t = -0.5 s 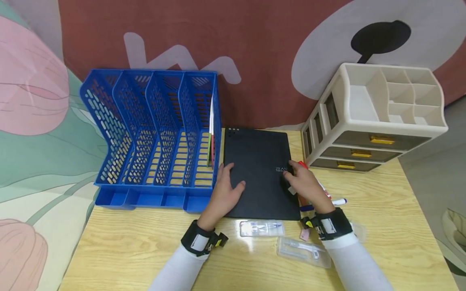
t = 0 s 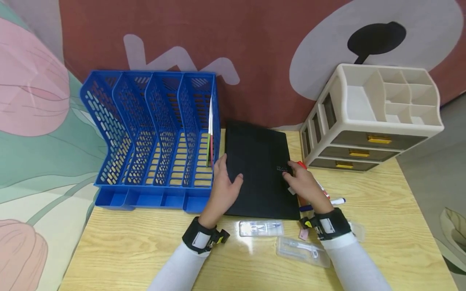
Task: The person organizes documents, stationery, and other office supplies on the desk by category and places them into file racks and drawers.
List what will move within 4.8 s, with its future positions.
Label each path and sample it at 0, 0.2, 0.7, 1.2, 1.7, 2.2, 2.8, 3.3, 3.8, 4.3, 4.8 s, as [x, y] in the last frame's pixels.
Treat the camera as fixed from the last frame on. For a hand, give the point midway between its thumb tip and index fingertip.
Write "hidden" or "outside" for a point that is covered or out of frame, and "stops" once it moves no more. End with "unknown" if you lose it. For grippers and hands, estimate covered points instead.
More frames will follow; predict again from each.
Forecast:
black folder: [259, 171] [260, 171] [261, 171] [259, 166] [264, 158] [266, 159] [263, 163] [255, 163] [246, 167] [221, 170] [187, 163]
left hand: [235, 163] [234, 162] [243, 163] [241, 159] [243, 159] [241, 161] [234, 160] [234, 175] [223, 178] [200, 179] [171, 173]
right hand: [288, 166] [288, 167] [288, 166] [292, 157] [294, 153] [297, 155] [297, 156] [297, 159] [292, 161] [294, 170] [307, 172]

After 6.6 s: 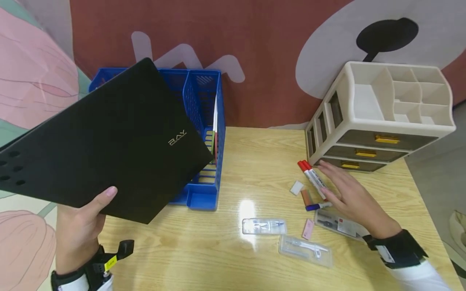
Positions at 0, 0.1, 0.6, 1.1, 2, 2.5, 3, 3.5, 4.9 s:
black folder: [109, 144] [105, 142] [92, 132] [89, 126] [107, 116] [119, 101] [134, 102] [149, 111] [168, 121]
left hand: [106, 174] [103, 172] [92, 164] [85, 164] [114, 145] [129, 133] [143, 129] [155, 137] [178, 147]
right hand: [322, 180] [323, 180] [323, 183] [323, 183] [315, 184] [308, 194] [306, 196] [307, 199] [319, 201]

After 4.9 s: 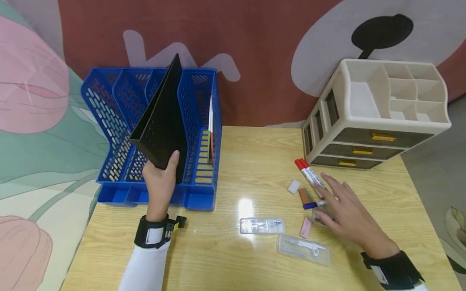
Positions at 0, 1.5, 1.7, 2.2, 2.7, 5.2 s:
left hand: [173, 148] [151, 164] [157, 175] [192, 183] [228, 187] [254, 205]
right hand: [316, 200] [332, 193] [335, 189] [345, 180] [357, 168] unknown

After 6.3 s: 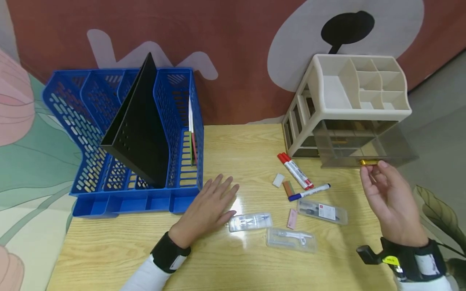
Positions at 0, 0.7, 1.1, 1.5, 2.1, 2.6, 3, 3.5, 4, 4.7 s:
blue-capped white marker: [309, 192] [309, 192] [309, 192] [309, 192] [309, 192] [309, 192] [307, 193] [307, 193] [301, 191] [267, 192]
left hand: [239, 200] [240, 200] [244, 200] [252, 199] [263, 199] [267, 200] [258, 197] [248, 192] [251, 194] [264, 198]

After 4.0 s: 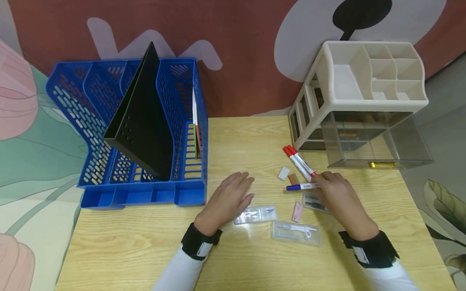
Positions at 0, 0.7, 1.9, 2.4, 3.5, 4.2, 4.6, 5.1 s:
blue-capped white marker: [307, 186] [272, 187] [265, 172] [269, 179] [333, 172] [383, 126] [374, 128] [365, 133]
left hand: [255, 188] [269, 192] [262, 188] [260, 190] [245, 182] [240, 185] [241, 186] [242, 191]
right hand: [316, 186] [281, 185] [266, 174] [266, 175] [331, 169] [382, 129] [374, 131] [365, 135]

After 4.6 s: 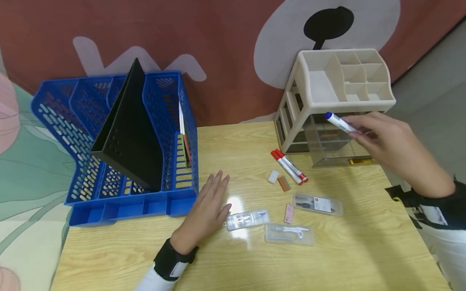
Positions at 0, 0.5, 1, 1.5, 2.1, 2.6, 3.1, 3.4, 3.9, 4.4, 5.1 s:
blue-capped white marker: [346, 127] [340, 132] [332, 136] [330, 139] [322, 137] [315, 141] stops
left hand: [231, 191] [233, 195] [235, 201] [237, 206] [235, 207] [232, 206] unknown
right hand: [350, 130] [343, 134] [331, 136] [327, 135] [322, 133] [316, 134] [321, 124] [315, 132] [291, 170] [280, 186] [293, 175]

